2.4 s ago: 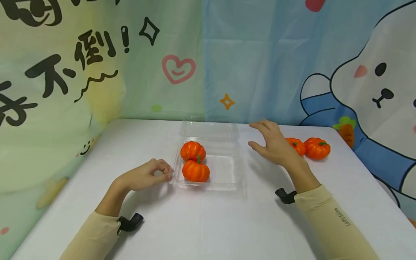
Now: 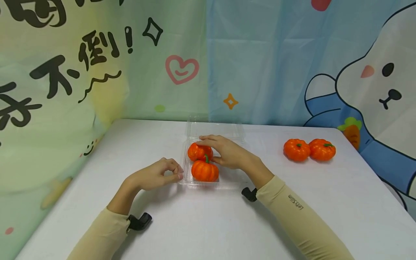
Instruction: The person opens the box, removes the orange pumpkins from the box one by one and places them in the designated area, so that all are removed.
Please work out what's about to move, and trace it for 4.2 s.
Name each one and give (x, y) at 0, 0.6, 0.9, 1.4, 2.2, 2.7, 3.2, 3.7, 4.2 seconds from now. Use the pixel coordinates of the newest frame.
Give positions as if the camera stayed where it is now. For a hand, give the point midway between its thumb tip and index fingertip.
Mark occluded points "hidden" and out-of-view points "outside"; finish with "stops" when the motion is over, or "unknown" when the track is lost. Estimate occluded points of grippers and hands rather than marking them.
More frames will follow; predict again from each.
small orange pumpkin: (200, 152) (200, 152) (202, 150) (209, 140) (227, 136) (238, 132) (250, 130) (262, 136) (268, 141)
left hand: (185, 179) (185, 180) (185, 179) (185, 179) (186, 179) (184, 177) (180, 177) (176, 177) (174, 179)
right hand: (208, 152) (207, 152) (208, 151) (213, 143) (231, 138) (243, 135) (255, 134) (266, 137) (273, 141)

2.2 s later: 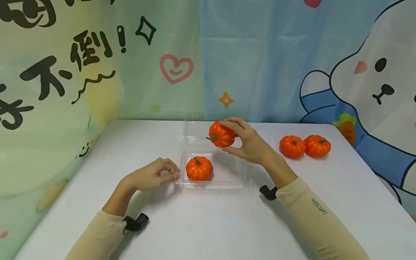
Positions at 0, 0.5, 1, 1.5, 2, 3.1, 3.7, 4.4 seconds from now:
small orange pumpkin: (222, 134) (233, 130) (245, 128) (257, 133) (263, 138) (270, 145) (267, 147) (267, 148)
clear plastic clamshell box: (213, 157) (212, 158) (211, 159) (209, 159) (207, 159) (204, 159) (202, 159) (197, 156)
left hand: (182, 178) (181, 177) (176, 177) (172, 176) (170, 178) (165, 177) (162, 176) (157, 173)
right hand: (227, 137) (238, 133) (250, 132) (261, 135) (268, 139) (274, 143) (272, 145) (262, 141)

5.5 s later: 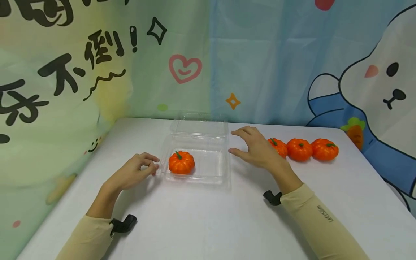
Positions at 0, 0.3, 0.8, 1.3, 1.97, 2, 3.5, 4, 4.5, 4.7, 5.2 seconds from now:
small orange pumpkin: (181, 162) (181, 162) (181, 162) (181, 162) (181, 162) (181, 162) (183, 162) (185, 160) (189, 155) (189, 155) (198, 147)
right hand: (235, 142) (228, 143) (215, 146) (207, 149) (197, 155) (196, 155) (190, 161) (190, 160) (194, 157) (194, 156) (203, 150)

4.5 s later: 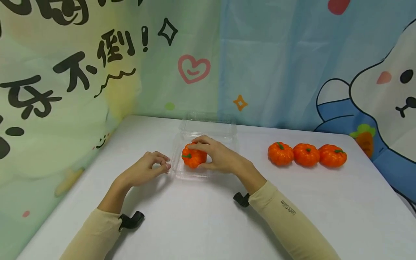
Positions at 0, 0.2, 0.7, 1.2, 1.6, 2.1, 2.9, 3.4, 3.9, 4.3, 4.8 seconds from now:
small orange pumpkin: (194, 155) (195, 155) (204, 148) (216, 142) (229, 134) (243, 131) (257, 137) (260, 142) (260, 148) (260, 151) (257, 153)
right hand: (199, 158) (200, 156) (209, 151) (221, 145) (234, 138) (248, 135) (260, 139) (265, 144) (264, 148) stops

